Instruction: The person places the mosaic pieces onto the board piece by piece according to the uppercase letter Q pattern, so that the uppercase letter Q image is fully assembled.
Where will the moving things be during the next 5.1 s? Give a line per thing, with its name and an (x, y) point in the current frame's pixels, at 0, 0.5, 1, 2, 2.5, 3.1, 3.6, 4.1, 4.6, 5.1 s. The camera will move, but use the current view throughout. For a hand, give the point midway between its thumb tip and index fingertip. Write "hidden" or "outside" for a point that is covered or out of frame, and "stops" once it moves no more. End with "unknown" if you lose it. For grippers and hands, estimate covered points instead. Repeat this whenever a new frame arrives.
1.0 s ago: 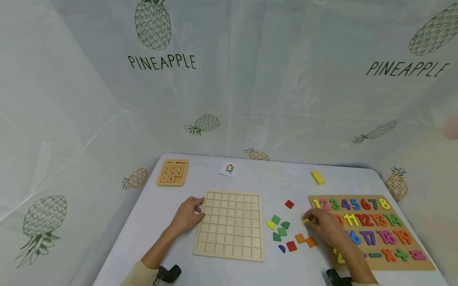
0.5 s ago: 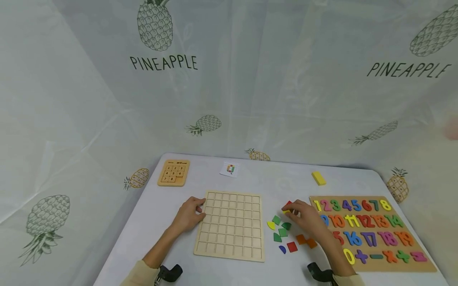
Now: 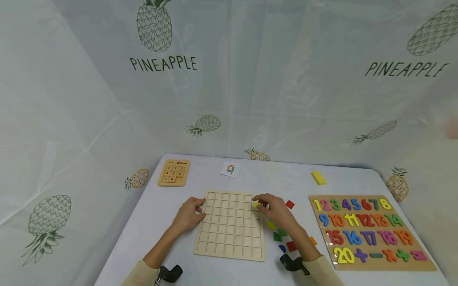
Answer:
yellow quarter-circle tile: (258, 205) (230, 207) (225, 204) stops
red square tile: (290, 204) (290, 204) (290, 204) (290, 204) (290, 204) (290, 204) (290, 203) (289, 204) (279, 202) (244, 202)
right hand: (256, 208) (232, 207) (225, 204) (226, 205) (236, 201) (288, 201) (292, 207) (290, 206) (281, 204) (245, 203)

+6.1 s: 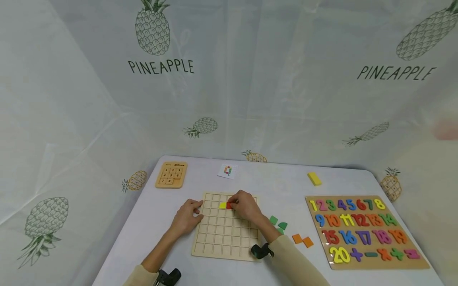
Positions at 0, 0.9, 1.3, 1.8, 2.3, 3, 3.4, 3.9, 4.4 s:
yellow quarter-circle tile: (268, 226) (268, 226) (268, 225) (269, 224) (262, 220) (242, 206) (237, 205) stops
right hand: (230, 207) (261, 212) (268, 230) (269, 231) (261, 225) (241, 208) (236, 206) stops

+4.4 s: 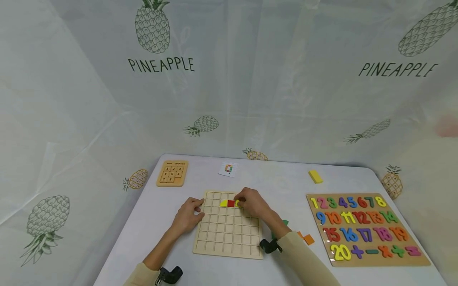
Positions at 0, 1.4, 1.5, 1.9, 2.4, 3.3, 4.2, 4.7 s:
green square tile: (275, 218) (275, 218) (275, 218) (274, 220) (272, 220) (247, 213) (237, 211) (237, 211)
right hand: (237, 205) (283, 222) (282, 224) (277, 225) (274, 224) (250, 215) (239, 214) (239, 213)

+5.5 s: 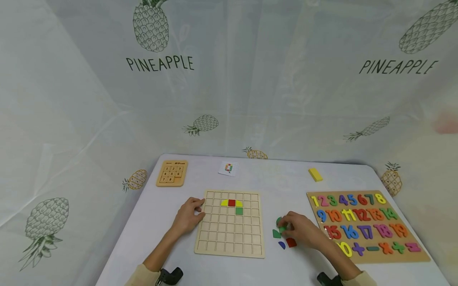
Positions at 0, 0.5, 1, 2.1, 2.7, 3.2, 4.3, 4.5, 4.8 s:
green square tile: (283, 230) (286, 226) (286, 226) (238, 219) stops
right hand: (283, 235) (286, 232) (287, 233) (238, 221) (253, 218) (284, 221) (286, 222) (294, 227) (301, 242)

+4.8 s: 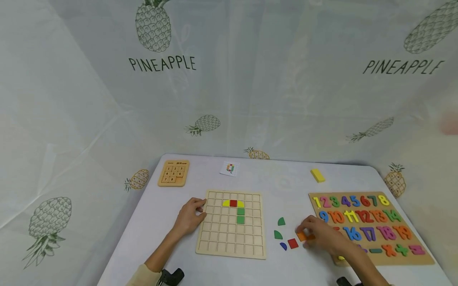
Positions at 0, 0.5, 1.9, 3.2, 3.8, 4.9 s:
orange square tile: (301, 236) (300, 232) (225, 210) stops
orange square tile: (312, 240) (312, 240) (312, 240) (312, 240) (311, 237) (243, 221)
right hand: (303, 243) (300, 237) (224, 211) (296, 228) (312, 244) (243, 223)

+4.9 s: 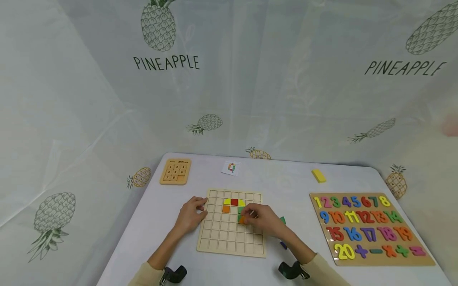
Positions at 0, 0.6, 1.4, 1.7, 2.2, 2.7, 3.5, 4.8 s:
orange square tile: (244, 220) (225, 217) stops
green quarter-circle tile: (283, 219) (283, 219) (283, 219) (283, 219) (282, 221) (283, 220) (273, 219) (232, 216)
right hand: (244, 222) (225, 217) (225, 219) (240, 213) (282, 222) (286, 225) (277, 220) (230, 222)

